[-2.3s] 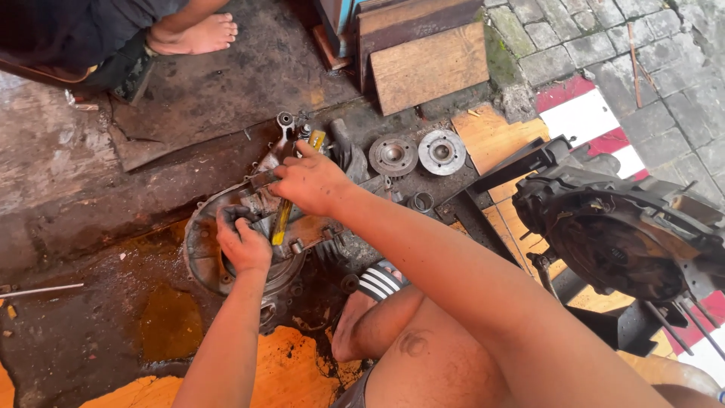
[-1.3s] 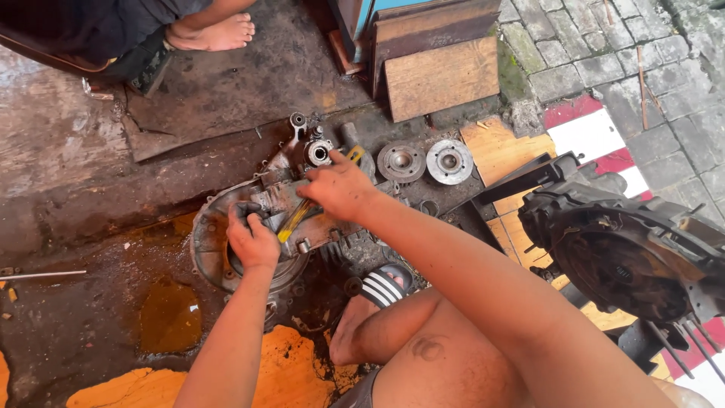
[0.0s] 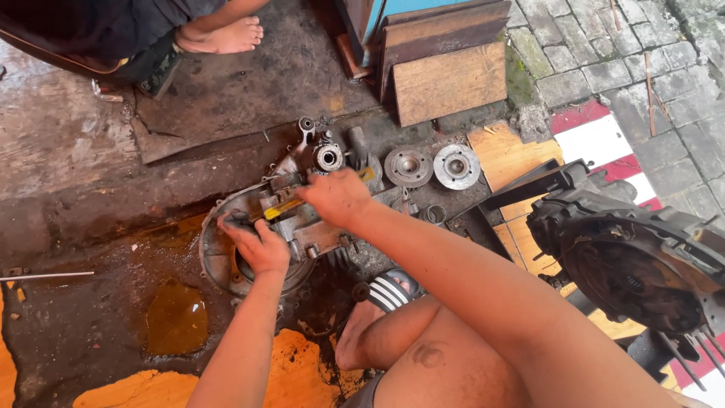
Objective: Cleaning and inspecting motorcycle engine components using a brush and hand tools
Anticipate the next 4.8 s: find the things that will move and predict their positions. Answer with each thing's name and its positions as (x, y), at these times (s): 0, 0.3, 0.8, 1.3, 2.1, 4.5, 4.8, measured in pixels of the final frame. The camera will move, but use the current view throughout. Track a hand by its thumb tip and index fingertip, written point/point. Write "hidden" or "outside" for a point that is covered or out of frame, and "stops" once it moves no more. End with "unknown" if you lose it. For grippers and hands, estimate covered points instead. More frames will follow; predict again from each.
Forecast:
yellow-handled wire brush: (312, 195) (308, 193) (313, 177) (297, 168) (345, 218) (634, 377) (610, 374)
left hand: (260, 222)/(227, 223) (263, 222)/(228, 222) (263, 222)/(229, 222) (264, 224)/(233, 216) (265, 221)/(235, 212) (562, 239)/(530, 197) (473, 297)/(467, 281)
right hand: (322, 202)/(308, 199) (330, 206)/(311, 196) (316, 185)/(307, 177) (296, 174)/(292, 166) (350, 225)/(344, 208) (656, 403)/(647, 407) (629, 400)/(617, 396)

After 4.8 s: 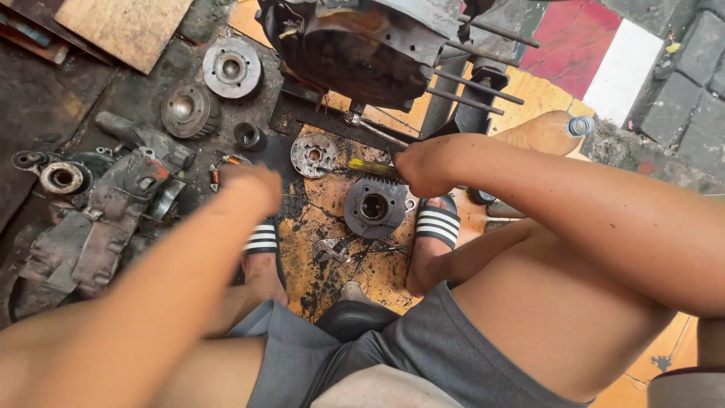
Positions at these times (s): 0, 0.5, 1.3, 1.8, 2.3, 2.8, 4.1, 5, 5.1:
yellow-handled wire brush: (399, 175) (405, 165) (409, 164) (397, 162) (390, 164) (401, 160) (422, 151) (422, 158) (422, 161)
silver adjustable wrench: (357, 247) (357, 247) (352, 249) (309, 229) (276, 158) (278, 149) (273, 158) stops
black finned cylinder barrel: (374, 207) (374, 207) (374, 207) (374, 207) (374, 207) (374, 207) (374, 207) (364, 214) (352, 219)
left hand: (270, 197)/(267, 183) (345, 263)/(340, 232) (338, 269)/(330, 256) (279, 228)/(285, 215) (285, 191)/(265, 189) (282, 185)/(260, 173) (337, 190)/(326, 176) (382, 250)/(347, 197) (368, 258)/(332, 204)
right hand: (419, 186)/(421, 187) (425, 169)/(429, 175) (421, 169)/(429, 176) (412, 166)/(419, 171) (396, 170)/(412, 175) (413, 164)/(427, 176) (421, 148)/(433, 156) (425, 157)/(439, 161) (421, 162)/(437, 168)

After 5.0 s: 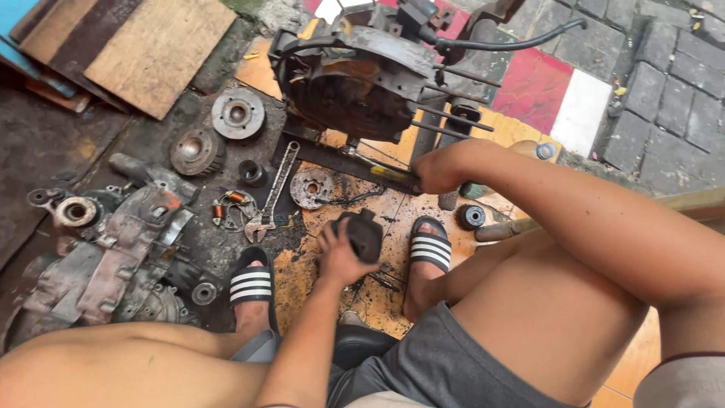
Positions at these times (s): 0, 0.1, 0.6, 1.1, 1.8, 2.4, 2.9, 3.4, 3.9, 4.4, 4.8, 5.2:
yellow-handled wire brush: (412, 179) (412, 181) (403, 187) (415, 223) (353, 249) (356, 248) (355, 250) (361, 254) (363, 224) (354, 232) (348, 220) (338, 226)
black finned cylinder barrel: (361, 237) (350, 242) (348, 244) (347, 244) (347, 242) (347, 244) (352, 247) (348, 245) (337, 240) (339, 231) (335, 230) (340, 234)
left hand: (381, 267)/(345, 219) (368, 276)/(332, 227) (363, 276)/(326, 234) (363, 269)/(324, 228) (360, 273)/(317, 231) (361, 271)/(319, 230) (360, 278)/(324, 232) (358, 273)/(319, 233) (349, 247)/(306, 233) (340, 226)/(304, 216) (331, 204)/(305, 209) (330, 220)/(315, 222)
right hand: (415, 177)/(428, 181) (412, 181)/(426, 187) (416, 196)/(419, 200) (419, 230)/(429, 227) (364, 270)/(358, 255) (357, 264)/(358, 256) (359, 271)/(359, 262) (368, 277)/(365, 265) (361, 237)/(369, 228) (345, 240)/(358, 236) (335, 235)/(345, 224) (330, 247)/(340, 238)

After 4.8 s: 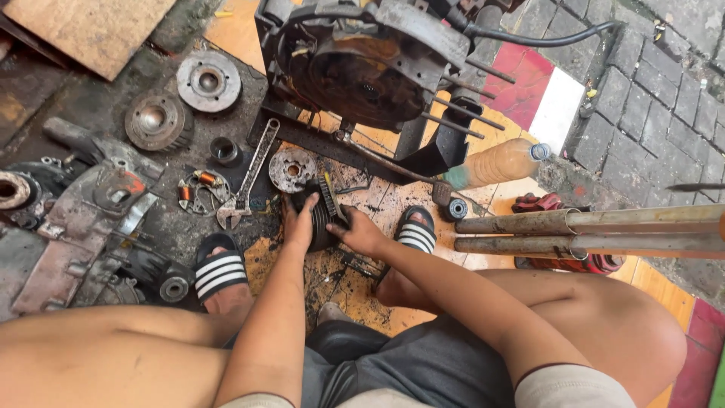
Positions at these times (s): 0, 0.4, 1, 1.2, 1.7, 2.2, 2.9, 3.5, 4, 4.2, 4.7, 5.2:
yellow-handled wire brush: (339, 211) (327, 216) (335, 231) (327, 211) (332, 235) (336, 240) (335, 235) (325, 208) (324, 210) (328, 207) (351, 230) (346, 206)
black finned cylinder barrel: (321, 220) (327, 224) (328, 213) (326, 210) (329, 209) (329, 208) (328, 206) stops
left hand: (320, 193)/(289, 197) (319, 210)/(300, 211) (302, 207)/(297, 199) (307, 206)/(299, 198) (307, 209)/(301, 197) (306, 209)/(301, 198) (306, 206)/(301, 196) (310, 207)/(300, 197) (311, 202)/(297, 197) (306, 194)/(298, 194) stops
right hand: (325, 227)/(334, 215) (319, 240)/(328, 230) (338, 248)/(335, 228) (321, 222)/(321, 206) (336, 258)/(332, 229) (339, 266)/(340, 237) (341, 261)/(340, 231) (322, 224)/(324, 202) (317, 230)/(321, 204) (322, 224)/(332, 208) (349, 223)/(344, 218) (347, 220)/(349, 205)

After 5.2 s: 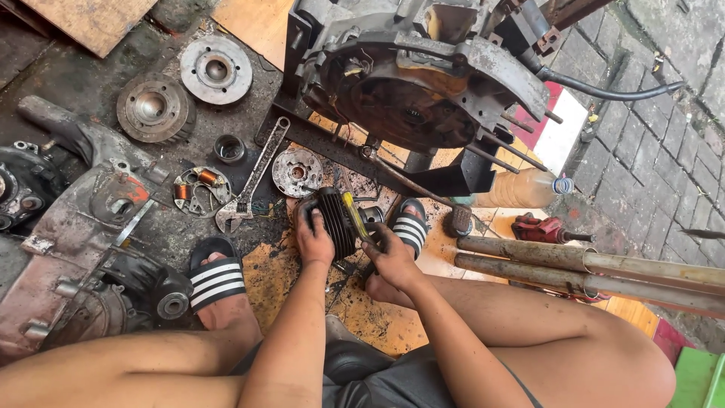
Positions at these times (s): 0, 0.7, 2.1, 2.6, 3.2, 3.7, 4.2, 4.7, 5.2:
yellow-handled wire brush: (361, 228) (354, 224) (357, 229) (350, 223) (359, 245) (350, 240) (348, 209) (361, 229) (361, 226)
right hand: (363, 244)/(364, 227) (356, 233)/(355, 223) (371, 248)/(363, 226) (359, 244)/(354, 220) (371, 261)/(364, 247) (357, 263)/(352, 246) (349, 228)/(344, 211) (366, 233)/(364, 234) (358, 227)/(365, 223)

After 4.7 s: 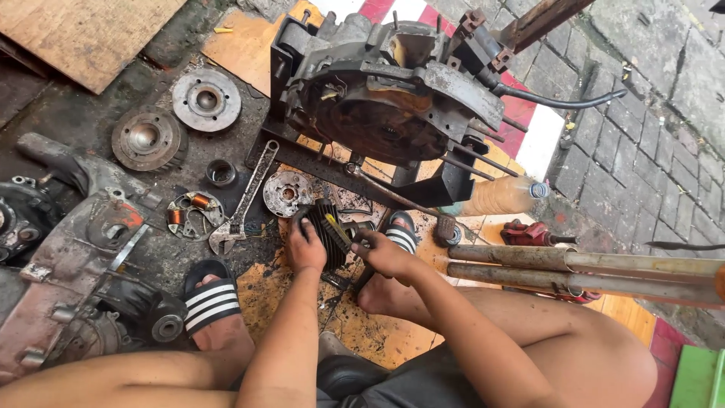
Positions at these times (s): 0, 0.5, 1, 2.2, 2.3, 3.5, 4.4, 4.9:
yellow-handled wire brush: (349, 241) (349, 239) (337, 212) (341, 240) (341, 238) (336, 220) (345, 222) (355, 208)
left hand: (309, 223)/(304, 219) (308, 225)/(303, 221) (343, 252)/(296, 237) (347, 260)/(311, 230) (348, 261)/(311, 232) (346, 269)/(303, 235) (345, 260)/(307, 226) (349, 260)/(306, 228)
right hand: (354, 245)/(353, 246) (345, 239)/(353, 236) (333, 217)/(333, 209) (337, 246)/(345, 234) (337, 242)/(345, 234) (335, 228)/(344, 223) (338, 228)/(346, 223) (359, 198)/(357, 202)

